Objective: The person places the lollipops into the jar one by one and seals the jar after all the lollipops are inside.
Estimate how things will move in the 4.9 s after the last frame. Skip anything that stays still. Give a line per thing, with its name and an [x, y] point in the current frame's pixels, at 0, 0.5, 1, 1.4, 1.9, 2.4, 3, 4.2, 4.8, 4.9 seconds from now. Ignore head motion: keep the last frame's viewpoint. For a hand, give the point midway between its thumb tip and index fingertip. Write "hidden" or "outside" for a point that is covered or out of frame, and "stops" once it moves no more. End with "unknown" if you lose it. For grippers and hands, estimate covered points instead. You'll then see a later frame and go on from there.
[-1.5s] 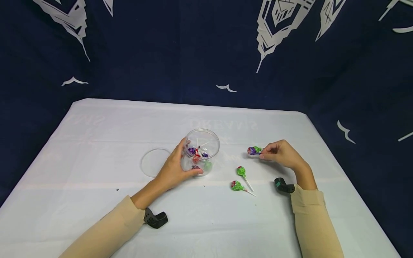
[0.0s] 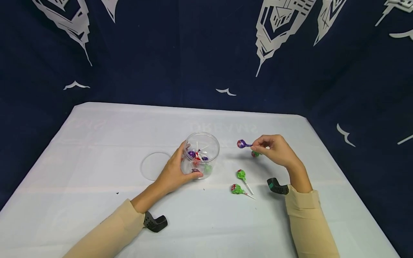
purple lollipop: [243, 144] [238, 140] [233, 139] [230, 137] [225, 137] [219, 138] [212, 139] [199, 153] [201, 156] [201, 156]
right hand: [257, 149] [252, 145] [248, 142] [245, 141] [239, 139] [234, 139] [227, 140] [217, 144] [224, 141] [226, 141]

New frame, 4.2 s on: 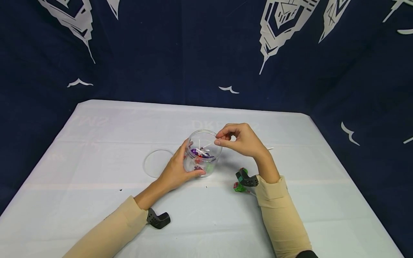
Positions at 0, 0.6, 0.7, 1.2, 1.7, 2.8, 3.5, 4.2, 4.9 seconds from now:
right hand: [221, 142] [227, 139] [229, 139] [239, 141] [248, 142] [264, 146] [268, 147] [270, 147] [269, 151]

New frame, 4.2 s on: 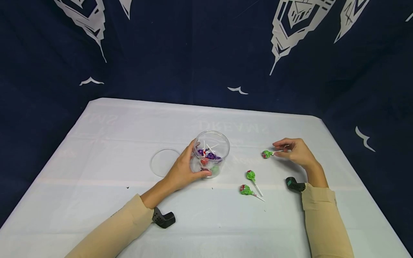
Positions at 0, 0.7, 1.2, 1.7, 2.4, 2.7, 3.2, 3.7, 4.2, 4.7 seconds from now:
green lollipop: [268, 154] [268, 154] [267, 154] [267, 154] [267, 154] [268, 153] [267, 151] [265, 149] [263, 147] [262, 145]

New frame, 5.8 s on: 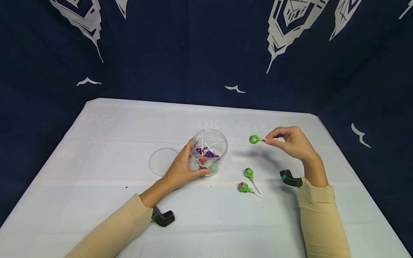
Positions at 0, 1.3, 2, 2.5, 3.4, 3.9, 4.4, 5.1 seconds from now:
green lollipop: [256, 139] [243, 134] [233, 135] [225, 135] [215, 141] [210, 164] [210, 164] hidden
right hand: [270, 142] [258, 136] [248, 136] [240, 136] [226, 137] [229, 135] [232, 136] [240, 139]

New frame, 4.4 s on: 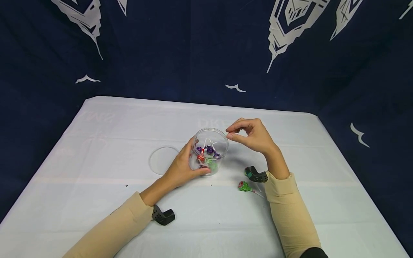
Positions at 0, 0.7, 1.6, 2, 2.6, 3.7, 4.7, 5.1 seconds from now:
right hand: [233, 135] [240, 139] [251, 145] [253, 151] [257, 156] [264, 167] [263, 174] [261, 179]

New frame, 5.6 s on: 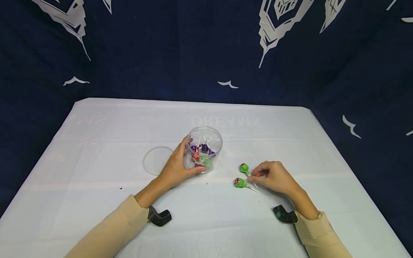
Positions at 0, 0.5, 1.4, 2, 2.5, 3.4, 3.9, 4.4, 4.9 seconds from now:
green lollipop: [245, 170] [245, 170] [245, 170] [245, 167] [247, 162] [249, 159] [249, 156] [247, 153] [244, 150]
right hand: [256, 179] [255, 179] [256, 179] [258, 176] [261, 172] [264, 167] [264, 163] [263, 160] [260, 156]

